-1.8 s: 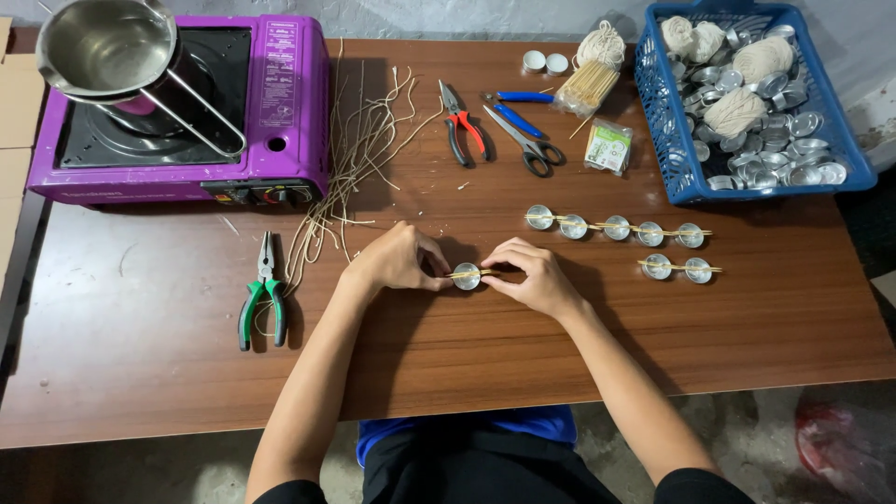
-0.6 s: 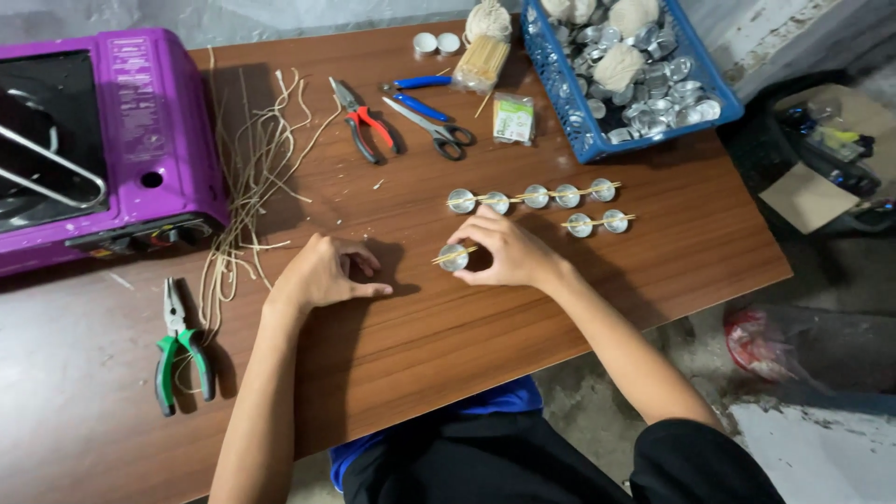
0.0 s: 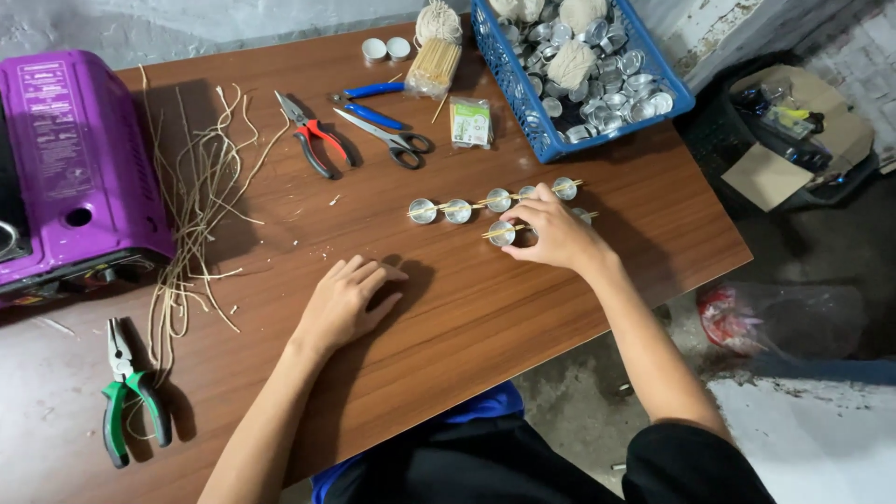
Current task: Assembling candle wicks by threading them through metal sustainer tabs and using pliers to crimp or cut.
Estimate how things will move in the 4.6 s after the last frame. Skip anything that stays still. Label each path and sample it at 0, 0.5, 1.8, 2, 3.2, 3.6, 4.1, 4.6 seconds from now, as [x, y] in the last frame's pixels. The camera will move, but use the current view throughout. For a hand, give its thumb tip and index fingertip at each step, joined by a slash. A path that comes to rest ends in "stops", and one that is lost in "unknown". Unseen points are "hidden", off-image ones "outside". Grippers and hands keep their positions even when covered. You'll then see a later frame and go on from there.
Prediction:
empty aluminium tealight cup: hidden hidden hidden hidden hidden [630, 50] [376, 298] [356, 314]
left hand: [401, 294]/[398, 280] [396, 291]/[387, 278] [394, 292]/[393, 273] [394, 292]/[392, 273] [383, 272]/[387, 248] [361, 260]/[362, 241] [263, 231]/[245, 212] [283, 221]/[257, 196]
right hand: [507, 251]/[504, 223] [510, 249]/[509, 222] [515, 249]/[517, 220] [514, 249]/[518, 218] [597, 94]/[616, 90] [641, 42]/[654, 39] [386, 294]/[387, 283] [399, 161]/[401, 149]

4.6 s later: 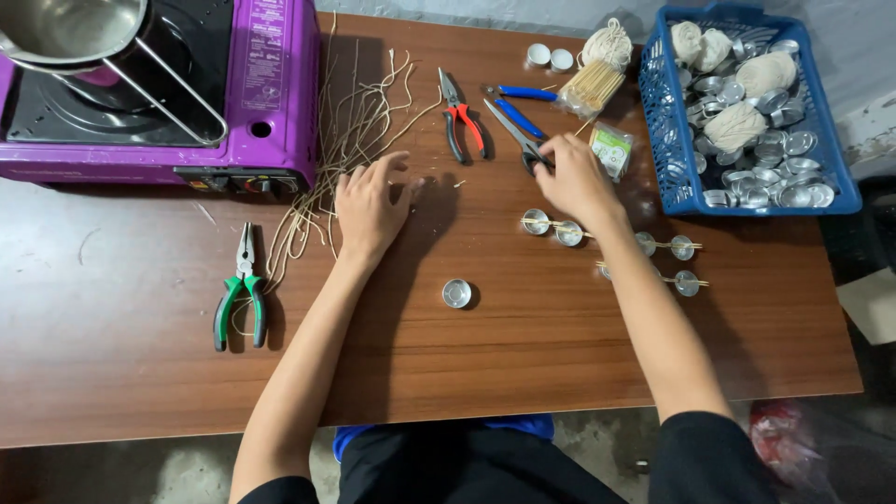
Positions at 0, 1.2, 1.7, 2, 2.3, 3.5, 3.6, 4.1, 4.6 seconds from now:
blue-handled cutters: [517, 105] [533, 68] [455, 204] [452, 204] [450, 206] [449, 189] [454, 182] [452, 206] [533, 94]
left hand: [416, 186]/[407, 157] [407, 169]/[403, 173] [411, 175]/[405, 171] [409, 175]/[402, 172] [410, 175]/[402, 173] [409, 177]/[401, 175] [408, 175]/[402, 174] [406, 169]/[400, 168] [405, 168]/[399, 165]
right hand: [536, 165]/[542, 155] [530, 75]/[532, 69] [457, 183]/[433, 209] [453, 182]/[429, 212] [455, 179]/[425, 212] [456, 173]/[442, 209] [463, 166]/[441, 199] [466, 186]/[423, 215] [517, 116]/[543, 101]

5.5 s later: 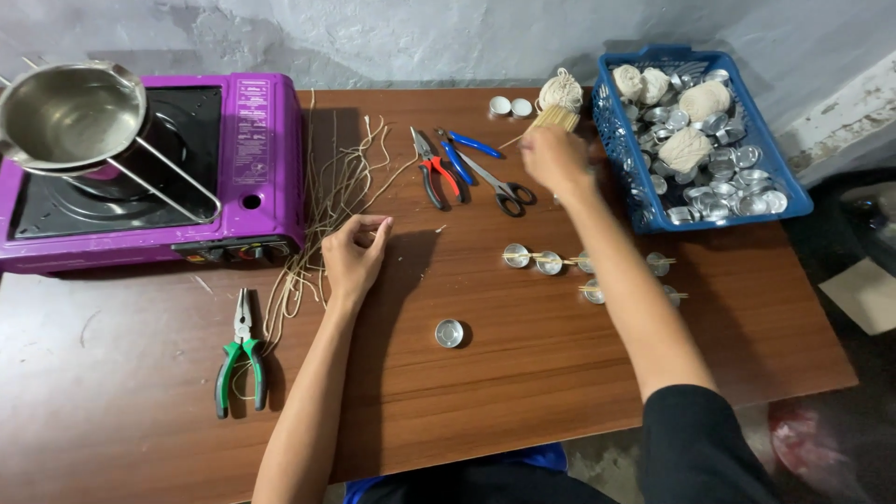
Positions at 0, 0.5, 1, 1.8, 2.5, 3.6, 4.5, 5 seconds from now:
pair of wooden toothpicks: hidden hidden hidden hidden hidden [595, 210] [463, 261] [464, 257]
left hand: [389, 223]/[382, 221] [389, 222]/[384, 220] [389, 223]/[385, 220] [389, 224]/[385, 222] [389, 224]/[385, 221] [392, 223]/[387, 219] [465, 261]/[462, 252] [465, 262]/[467, 255]
right hand: [523, 156]/[526, 154] [567, 181]/[579, 163] [570, 164]/[577, 160] [583, 204]/[584, 212] [588, 213]/[589, 216] [597, 229]/[617, 219] [468, 281]/[468, 276] [465, 286]/[468, 280]

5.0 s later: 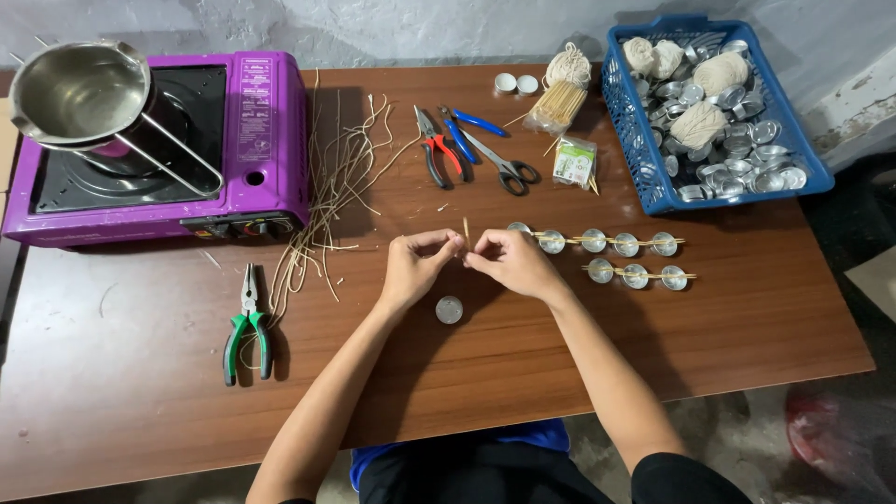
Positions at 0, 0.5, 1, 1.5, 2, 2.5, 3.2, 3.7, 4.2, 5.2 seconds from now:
left hand: [466, 238]/[468, 231] [464, 246]/[466, 236] [469, 246]/[470, 238] [462, 245]/[462, 241] [463, 250]/[462, 245] [465, 254]/[467, 249] [469, 242]/[473, 235] stops
right hand: [467, 262]/[470, 257] [472, 268]/[471, 260] [464, 252]/[463, 243] [466, 247]/[460, 240] [472, 242]/[464, 236] [477, 239]/[473, 227] stops

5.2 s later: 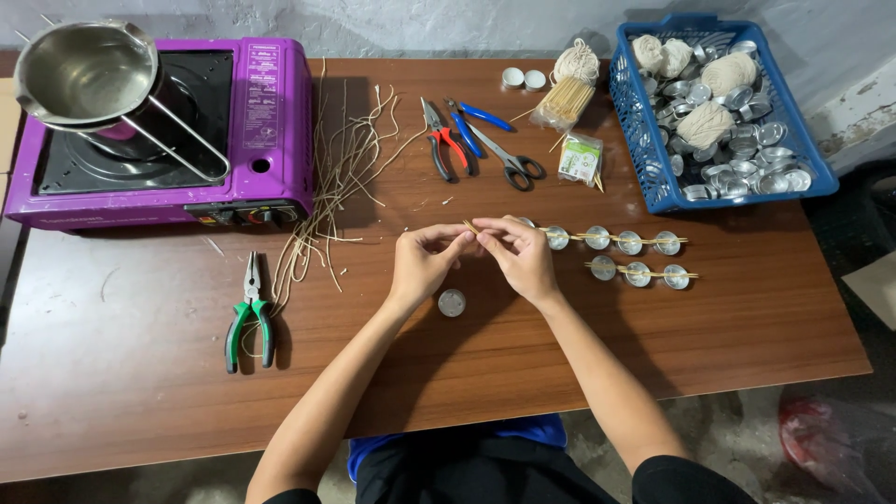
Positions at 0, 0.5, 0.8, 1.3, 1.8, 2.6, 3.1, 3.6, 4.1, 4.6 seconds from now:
pair of wooden toothpicks: [473, 231] [472, 234] [471, 233] [474, 231] [472, 230] [468, 229] [470, 231] [471, 230] [476, 229] [462, 248]
left hand: [476, 235]/[475, 224] [463, 235]/[465, 228] [467, 237]/[467, 229] [473, 231]/[470, 225] [476, 228]/[471, 226] [465, 233]/[462, 226] [470, 237]/[470, 229] [473, 233]/[472, 230] [472, 245]/[464, 241] [452, 232]/[441, 236]
right hand: [477, 235]/[473, 222] [478, 237]/[470, 224] [477, 236]/[469, 227] [481, 232]/[470, 230] [481, 232]/[470, 230] [477, 235]/[471, 226] [476, 237]/[472, 229] [481, 231]/[472, 225] [487, 228]/[477, 226] [468, 242]/[465, 248]

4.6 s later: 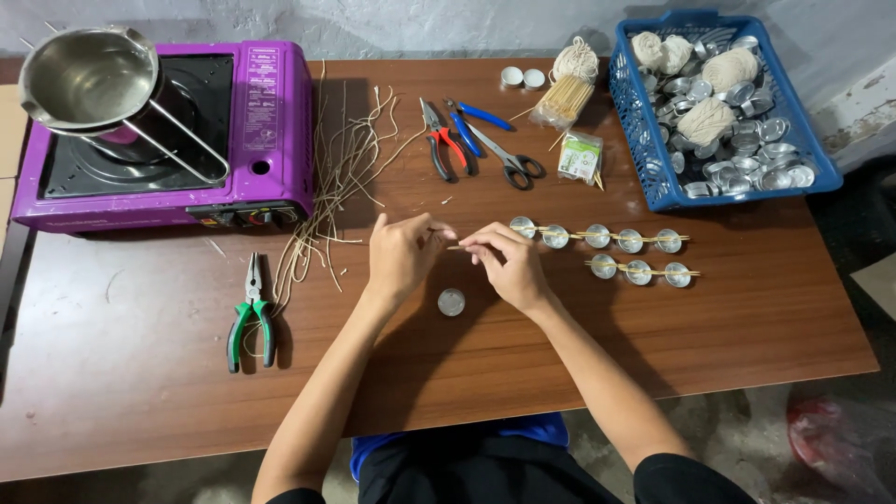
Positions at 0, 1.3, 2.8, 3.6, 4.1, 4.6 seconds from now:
pair of wooden toothpicks: [461, 248] [458, 249] [473, 233] [472, 248] [471, 236] [472, 237]
left hand: [451, 232]/[440, 236] [444, 239]/[444, 240] [470, 241]/[472, 237] [458, 242]/[448, 241] [469, 242]/[469, 240] [456, 241]/[452, 251]

